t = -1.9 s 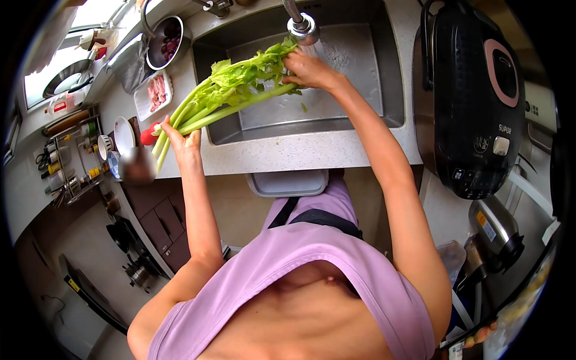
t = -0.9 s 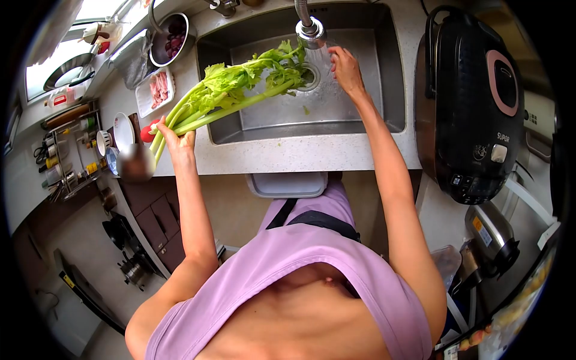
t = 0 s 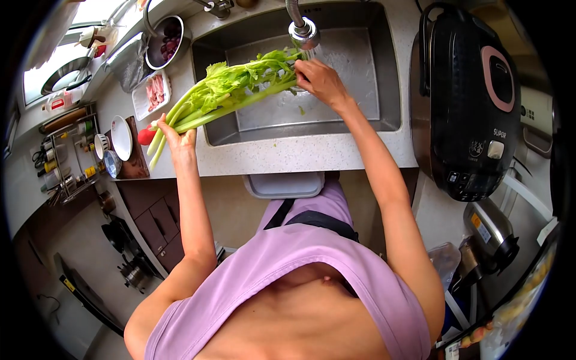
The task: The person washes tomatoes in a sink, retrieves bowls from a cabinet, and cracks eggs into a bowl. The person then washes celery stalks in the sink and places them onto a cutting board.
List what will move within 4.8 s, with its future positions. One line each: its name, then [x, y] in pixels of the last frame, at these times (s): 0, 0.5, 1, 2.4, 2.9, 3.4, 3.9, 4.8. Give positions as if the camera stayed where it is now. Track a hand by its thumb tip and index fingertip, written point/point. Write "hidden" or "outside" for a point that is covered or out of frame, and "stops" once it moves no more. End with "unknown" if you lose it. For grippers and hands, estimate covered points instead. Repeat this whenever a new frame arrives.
bunch of celery stalks: [220, 94] [218, 101] [219, 102] [212, 99] [195, 109] [194, 109] [190, 108] [181, 111]
left hand: [160, 113]/[169, 107] [148, 118]/[156, 110] [150, 116]/[156, 112] [147, 112]/[155, 108] [128, 132]/[127, 122] [133, 122]/[131, 110] [129, 116]/[127, 104] [120, 122]/[118, 107]
right hand: [301, 76]/[304, 72] [303, 72]/[303, 52] [361, 0]/outside [306, 71]/[306, 66] [308, 73]/[304, 51] [301, 87]/[294, 82] [321, 84]/[318, 77] [302, 83]/[298, 70]

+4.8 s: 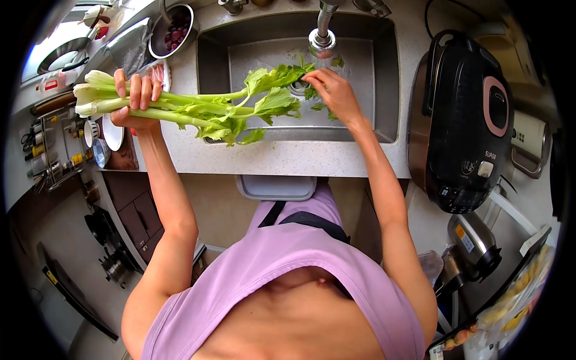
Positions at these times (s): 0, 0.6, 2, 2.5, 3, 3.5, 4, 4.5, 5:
bunch of celery stalks: [189, 105] [187, 104] [195, 97] [202, 88] [201, 80] [206, 79] [194, 78] [210, 78] [205, 78]
left hand: [124, 110]/[122, 94] [121, 108]/[119, 93] [131, 95]/[132, 80] [142, 83]/[144, 68] [157, 71]/[158, 63] [159, 75]/[160, 66] [126, 93]/[126, 83] [145, 88]/[148, 82] [154, 77]/[156, 77]
right hand: [310, 90]/[307, 76] [291, 76]/[289, 70] [320, 83]/[315, 79] [279, 91]/[272, 79] [280, 86]/[284, 77] [291, 69]/[296, 70] [342, 75]/[345, 69] [285, 79]/[279, 75] [314, 67]/[310, 69]

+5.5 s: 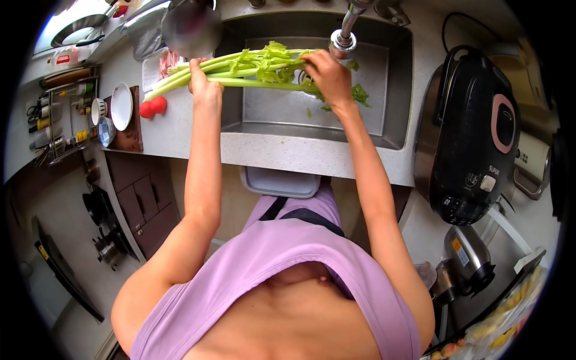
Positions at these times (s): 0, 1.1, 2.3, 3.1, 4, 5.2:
bunch of celery stalks: [234, 71] [246, 66] [239, 86] [230, 63] [210, 74] [206, 80]
left hand: [197, 57]/[198, 61] [190, 67]/[196, 69] [175, 82]/[178, 75] [184, 54]/[187, 43] [160, 71]/[167, 57] [147, 82]/[149, 69]
right hand: [302, 66]/[305, 58] [339, 76]/[339, 70] [330, 72]/[320, 65] [332, 72]/[345, 47] [353, 67]/[353, 67] [357, 75]/[357, 73]

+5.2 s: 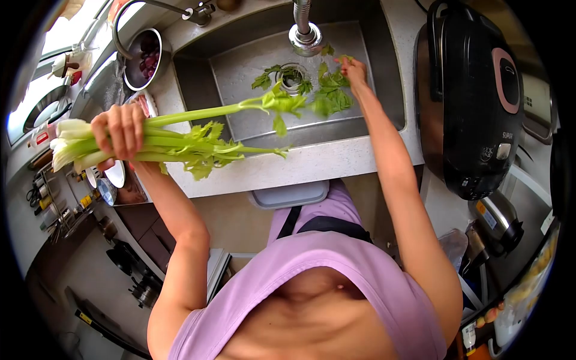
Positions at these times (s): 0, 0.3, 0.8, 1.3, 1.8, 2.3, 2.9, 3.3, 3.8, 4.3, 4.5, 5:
bunch of celery stalks: [169, 137] [166, 136] [165, 148] [176, 139] [163, 145] [164, 149] [172, 135] [199, 117] [210, 102] [228, 97] [229, 99] [211, 110]
left hand: [112, 165]/[109, 150] [106, 166]/[101, 153] [110, 177]/[105, 166] [117, 166]/[112, 152] [99, 175]/[95, 161] [106, 174]/[101, 162] [105, 152]/[105, 140] [130, 133]/[131, 123] [173, 100]/[170, 94] [180, 101]/[178, 90] [180, 101]/[179, 90] [157, 117]/[154, 106]
right hand: [334, 60]/[334, 57] [319, 73]/[323, 55] [297, 66]/[292, 69] [337, 46]/[334, 47] [292, 58]/[296, 55] [347, 48]/[349, 49] [286, 51]/[288, 41] [315, 44]/[310, 41] [336, 58]/[336, 52] [307, 84]/[301, 85] [280, 100]/[282, 103] [310, 91]/[309, 89]

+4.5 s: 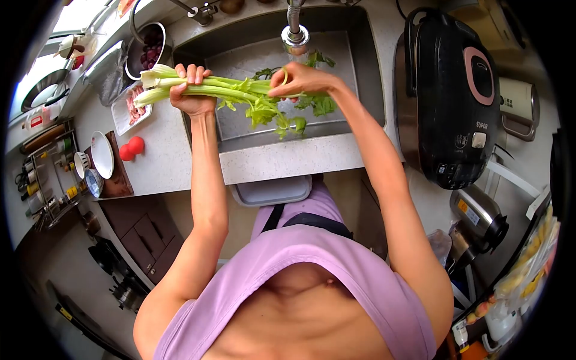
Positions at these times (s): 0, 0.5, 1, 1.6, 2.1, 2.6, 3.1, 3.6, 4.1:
bunch of celery stalks: [223, 89] [206, 97] [207, 92] [236, 67] [232, 58] [228, 53] [231, 72] [249, 67] [188, 96]
left hand: [179, 87]/[179, 77] [156, 99]/[155, 90] [162, 98]/[159, 85] [200, 64]/[200, 51] [203, 58]/[203, 44] [214, 38]/[208, 36] [208, 58]/[198, 63] [245, 46]/[232, 42] [177, 79]/[163, 81]
right hand: [269, 93]/[270, 97] [297, 87]/[296, 87] [315, 74]/[312, 71] [274, 71]/[267, 63] [266, 67]/[260, 60] [301, 54]/[306, 49] [279, 65]/[280, 50] [270, 56]/[272, 35] [326, 8]/outside

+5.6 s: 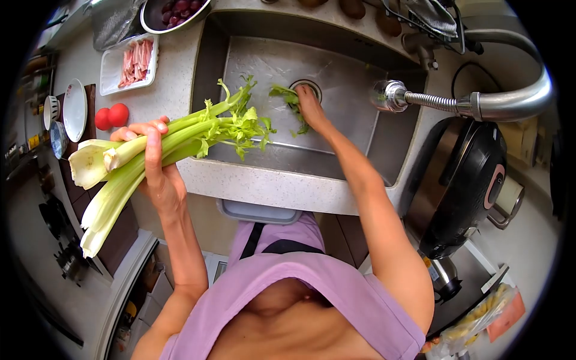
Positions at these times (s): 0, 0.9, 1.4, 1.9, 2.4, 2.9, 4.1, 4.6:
bunch of celery stalks: [176, 142] [175, 147] [168, 148] [162, 150] [170, 144] [165, 160] [80, 198] [147, 197]
clump of loose celery leaves: [292, 103] [298, 103] [303, 104] [304, 125] [355, 87] [345, 87] [252, 197] [252, 197]
left hand: [157, 133]/[132, 135] [168, 127]/[143, 130] [161, 135]/[139, 136] [157, 137]/[137, 137] [162, 139]/[139, 139] [153, 151]/[131, 154] [60, 195]/[39, 155] [145, 170]/[112, 152]
right hand: [296, 106]/[290, 91] [315, 106]/[309, 98] [318, 104]/[314, 96] [308, 131]/[306, 124] [353, 77]/[364, 75] [344, 83]/[353, 76] [243, 244]/[248, 234] [432, 50]/[431, 56]

